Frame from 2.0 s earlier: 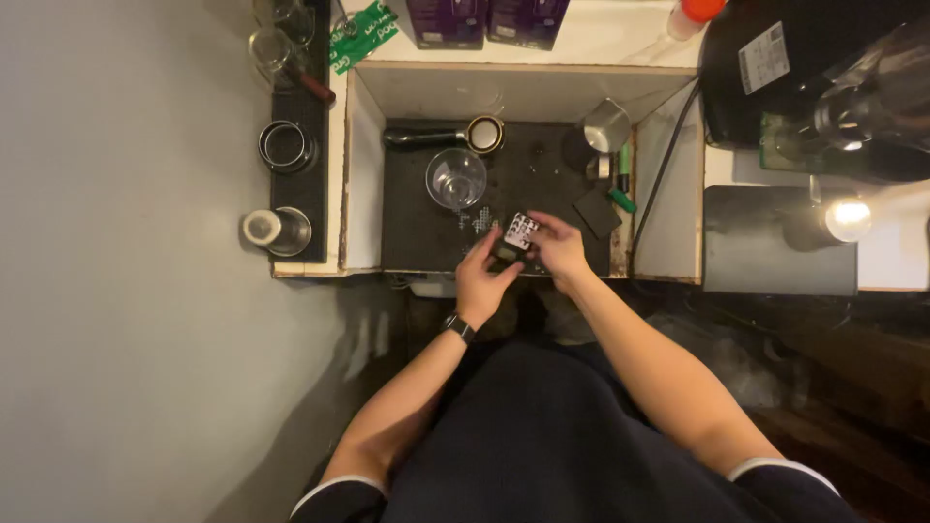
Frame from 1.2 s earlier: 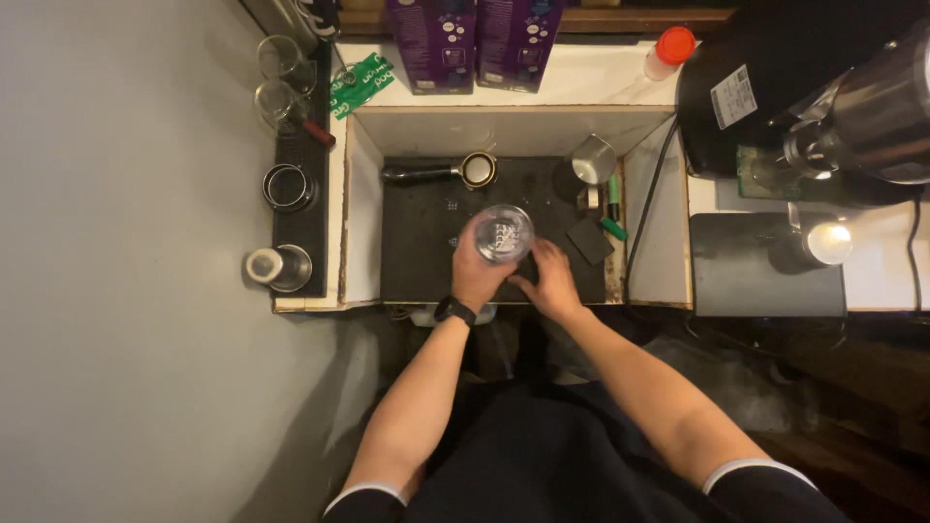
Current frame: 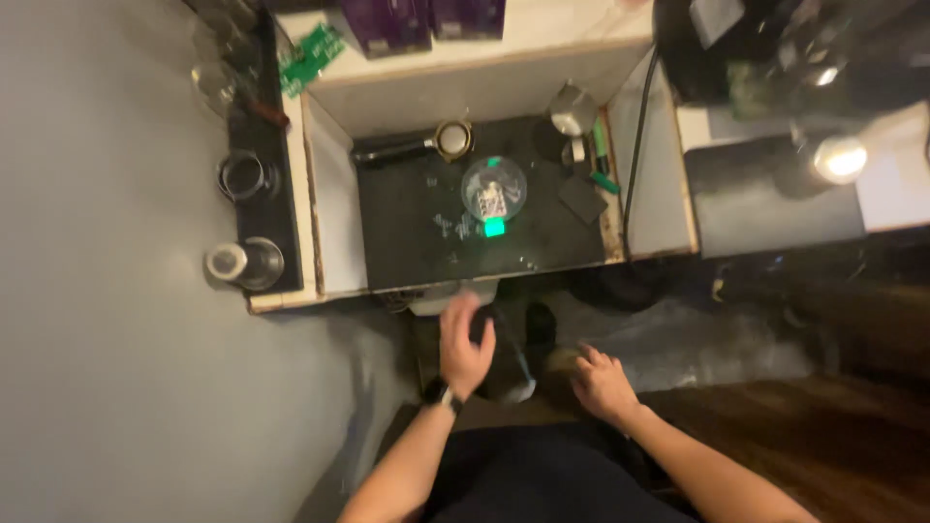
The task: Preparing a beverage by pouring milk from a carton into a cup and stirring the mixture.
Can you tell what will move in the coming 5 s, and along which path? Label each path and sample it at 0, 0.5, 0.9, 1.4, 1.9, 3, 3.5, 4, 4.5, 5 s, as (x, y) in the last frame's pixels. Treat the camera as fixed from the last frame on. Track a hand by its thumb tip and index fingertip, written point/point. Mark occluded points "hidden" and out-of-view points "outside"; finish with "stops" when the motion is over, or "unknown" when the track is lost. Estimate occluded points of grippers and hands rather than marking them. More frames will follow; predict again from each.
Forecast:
clear tub of brown powder: hidden hidden hidden hidden (549, 273) (558, 270) (538, 328) (550, 374) (504, 351) (415, 325)
clear rectangular lid: hidden hidden hidden hidden (550, 241) (548, 233) (539, 315) (407, 251) (422, 269) (422, 269)
left hand: (490, 320)/(478, 298) (455, 339)/(447, 327) (447, 321)/(446, 321) (422, 282)/(414, 283) (430, 213)/(422, 203) (535, 310)/(527, 297) (531, 356)/(532, 319) (431, 276)/(383, 256) (522, 396)/(452, 343) (444, 352)/(377, 323)
right hand: (574, 383)/(575, 366) (507, 322)/(506, 315) (559, 273)/(563, 274) (536, 180)/(570, 169) (565, 271)/(573, 250) (575, 256)/(594, 244) (544, 348)/(551, 306) (567, 411)/(570, 332) (585, 325)/(567, 263) (453, 326)/(454, 320)

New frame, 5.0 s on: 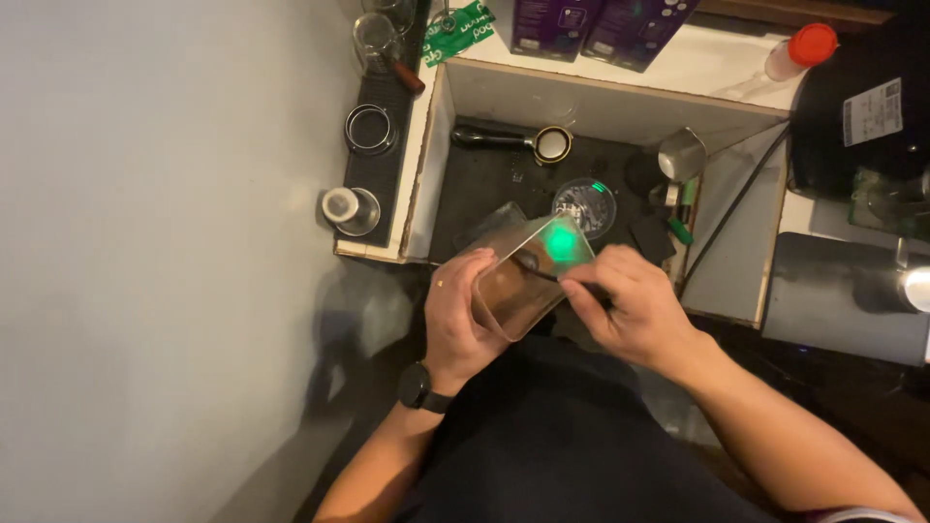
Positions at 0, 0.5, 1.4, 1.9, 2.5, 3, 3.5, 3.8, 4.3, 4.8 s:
clear tub of brown powder: (526, 276) (518, 276) (495, 264) (488, 257) (517, 282) (510, 282) (499, 266) (497, 259) (518, 270) (506, 275)
black long-handled measuring spoon: (541, 270) (529, 291) (653, 235) (606, 250) (523, 301) (566, 274) (652, 228) (619, 252) (545, 274) (525, 288)
left hand: (544, 308)/(492, 263) (525, 306)/(480, 266) (507, 302)/(454, 255) (502, 294)/(445, 247) (524, 313)/(483, 272) (518, 315)/(471, 266) (512, 304)/(459, 255) (510, 296)/(454, 247) (524, 303)/(481, 252) (513, 305)/(466, 264)
right hand: (563, 287)/(562, 283) (543, 283)/(531, 285) (694, 239)/(675, 235) (614, 274)/(604, 271) (514, 294)/(506, 302) (613, 250)/(590, 260) (688, 231)/(665, 236) (632, 272)/(616, 270) (557, 274)/(561, 275) (542, 272)/(525, 292)

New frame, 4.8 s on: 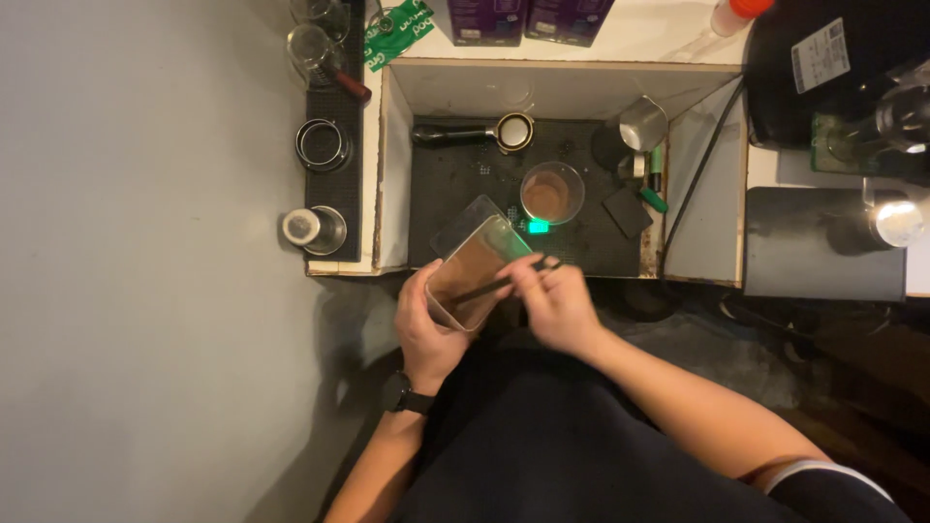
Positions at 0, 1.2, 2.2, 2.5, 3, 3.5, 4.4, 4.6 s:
clear tub of brown powder: (478, 273) (460, 259) (462, 258) (464, 257) (470, 256) (451, 264) (458, 251) (461, 251)
black long-handled measuring spoon: (498, 283) (607, 199) (618, 195) (624, 226) (528, 296) (574, 194) (628, 187) (629, 188)
left hand: (490, 302)/(437, 267) (482, 294)/(416, 259) (481, 291)/(414, 255) (484, 289)/(418, 253) (489, 292)/(425, 254) (474, 297)/(407, 265) (480, 284)/(412, 250) (483, 285)/(415, 249)
right hand: (513, 265)/(500, 287) (639, 194)/(620, 201) (651, 186)/(629, 194) (688, 239)/(656, 238) (570, 335)/(553, 339) (578, 186)/(574, 199) (656, 177)/(632, 185) (657, 178)/(632, 187)

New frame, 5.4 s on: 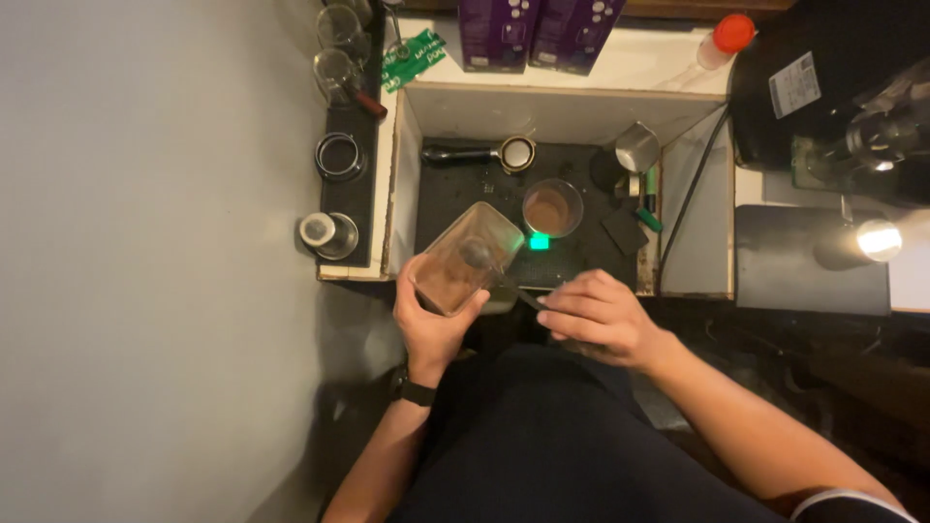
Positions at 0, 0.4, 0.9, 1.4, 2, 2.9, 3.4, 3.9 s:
clear tub of brown powder: (466, 259) (491, 282) (472, 270) (457, 271) (535, 338) (595, 386) (602, 291) hidden
clear rectangular lid: hidden (473, 242) (473, 242) (473, 242) (473, 242) (596, 376) hidden hidden
black long-handled measuring spoon: (525, 293) (517, 274) (588, 232) (596, 229) hidden hidden hidden hidden
left hand: (487, 292)/(422, 255) (507, 314)/(452, 267) (488, 305)/(432, 262) (477, 306)/(415, 267) (456, 292)/(486, 251) (596, 406)/(612, 382) (527, 328)/(525, 315) (506, 337)/(507, 324)
right hand: (549, 330)/(538, 322) (522, 269)/(517, 271) (635, 216)/(606, 224) (600, 262)/(594, 261) (547, 376)/(567, 321) (597, 408)/(608, 366) (594, 293)/(630, 289) (577, 235)/(603, 231)

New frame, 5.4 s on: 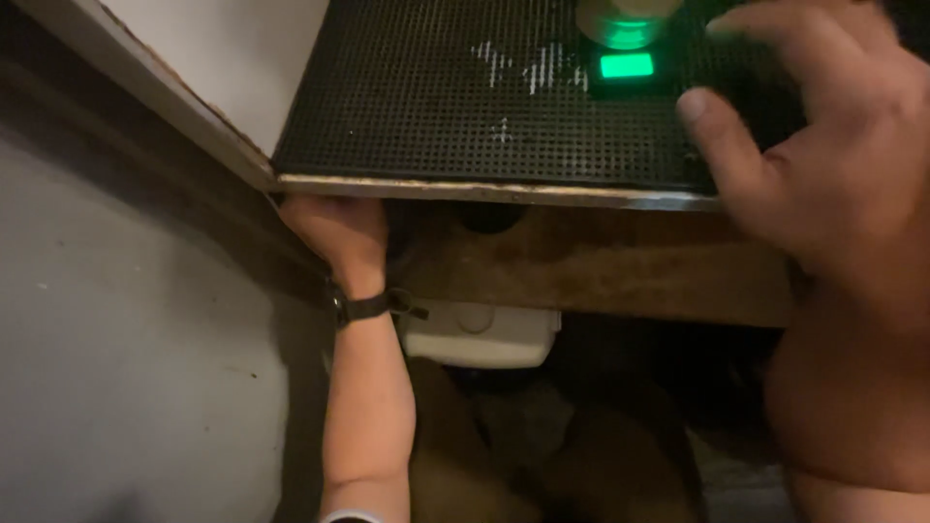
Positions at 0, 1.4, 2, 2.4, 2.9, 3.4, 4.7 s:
right hand: (704, 88)/(734, 25) (820, 62)/outside unknown

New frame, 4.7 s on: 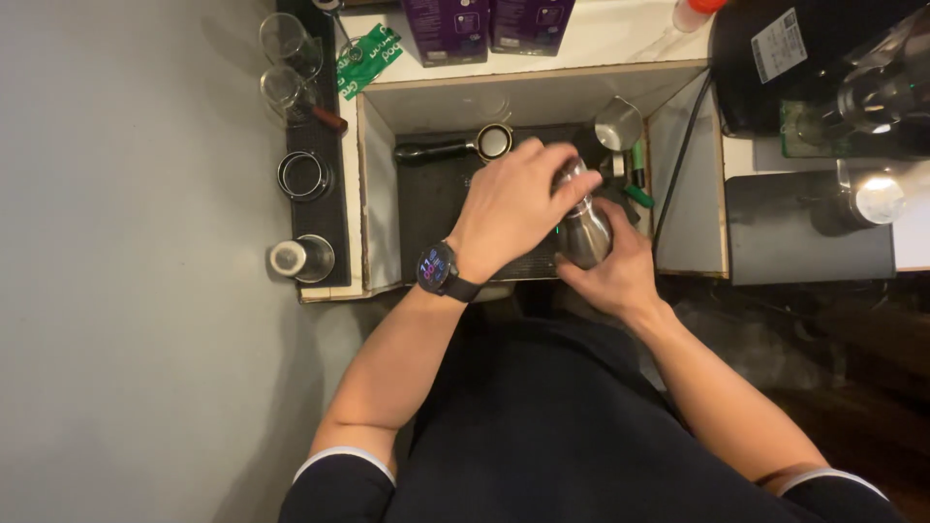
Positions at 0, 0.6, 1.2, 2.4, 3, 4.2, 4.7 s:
stainless steel bottle: (583, 227) (580, 233) (578, 229) (581, 231) (578, 232) (582, 221) (554, 233)
steel bottle cap: (571, 171) (474, 237) (470, 249) (471, 247) (472, 247) (479, 214) (521, 205)
left hand: (595, 179)/(576, 160) (479, 251)/(469, 220) (475, 260)/(467, 233) (477, 258)/(467, 229) (476, 259)/(468, 231) (486, 230)/(472, 194) (553, 214)/(523, 190)
right hand: (558, 261)/(591, 201) (561, 269)/(582, 216) (562, 267)/(586, 216) (568, 269)/(592, 216) (565, 270)/(587, 218) (565, 258)/(587, 198) (535, 268)/(551, 199)

